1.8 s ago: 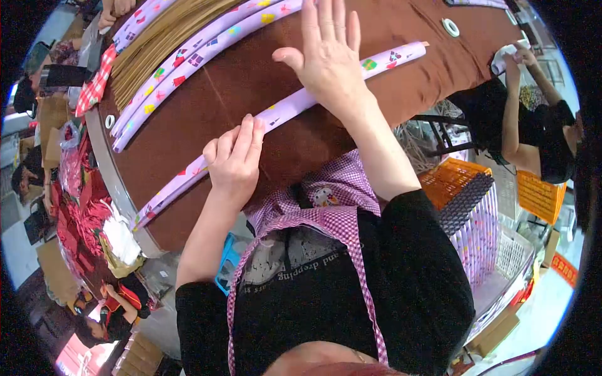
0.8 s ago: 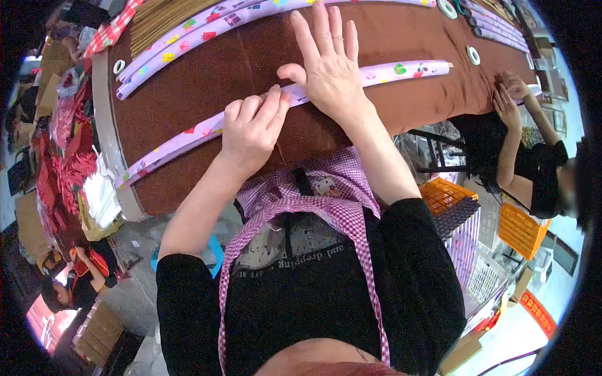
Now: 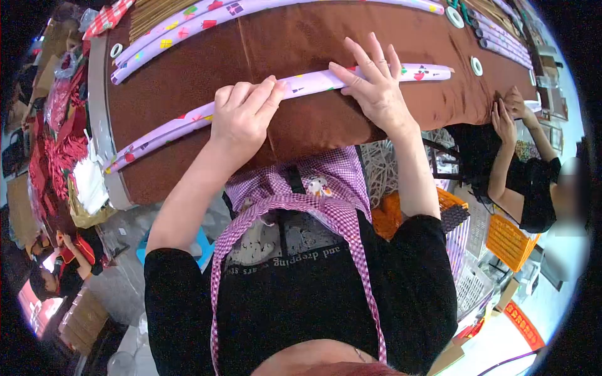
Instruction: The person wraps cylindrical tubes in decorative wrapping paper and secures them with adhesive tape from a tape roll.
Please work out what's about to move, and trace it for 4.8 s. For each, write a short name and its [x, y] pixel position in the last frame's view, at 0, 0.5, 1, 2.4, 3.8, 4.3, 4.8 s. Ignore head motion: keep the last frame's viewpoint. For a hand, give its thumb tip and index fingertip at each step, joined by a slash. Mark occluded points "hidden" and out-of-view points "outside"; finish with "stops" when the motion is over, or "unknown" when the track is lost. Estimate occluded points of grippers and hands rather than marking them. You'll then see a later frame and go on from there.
long tube in lilac gift-print paper: [285, 88] [284, 87] [267, 93] [323, 83] [260, 103] [256, 93] [262, 89]
left hand: [270, 107]/[281, 86] [270, 102]/[280, 81] [267, 106]/[276, 84] [271, 101]/[278, 82] [266, 122]/[259, 110] [99, 141]/[113, 150] [108, 135]/[115, 144]
right hand: [345, 89]/[330, 67] [343, 90]/[337, 60] [318, 95]/[301, 71] [433, 99]/[453, 64] [331, 103]/[304, 79] [331, 102]/[305, 80] unknown

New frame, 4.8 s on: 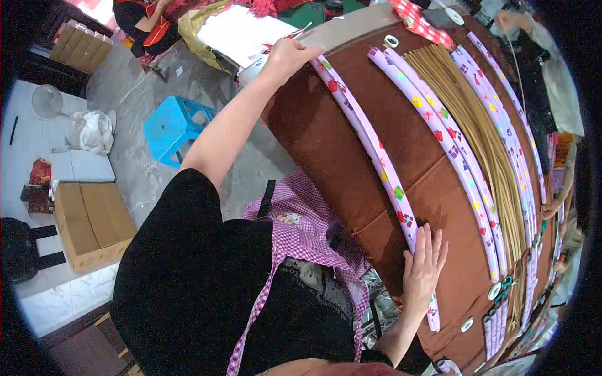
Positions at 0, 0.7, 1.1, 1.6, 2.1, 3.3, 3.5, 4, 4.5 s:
long tube in lilac gift-print paper: [398, 193] [398, 191] [397, 193] [397, 179] [398, 189] [394, 187] [391, 183] [393, 187] [389, 183]
left hand: [319, 52]/[306, 59] [313, 57]/[305, 59] [315, 58]/[308, 57] [311, 55]/[303, 54] [311, 50]/[308, 53] [401, 249]/[414, 196] [396, 243]/[407, 190] [377, 236]/[388, 179] [423, 191]/[419, 127]

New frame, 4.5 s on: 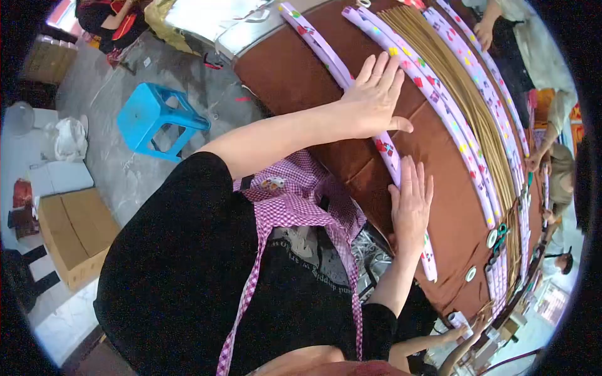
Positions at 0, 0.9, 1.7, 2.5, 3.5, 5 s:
left hand: [410, 131]/[397, 69] [386, 103]/[371, 53] [369, 58]/[334, 9] [339, 40]/[315, 10] [294, 20]/outside [278, 12]/outside

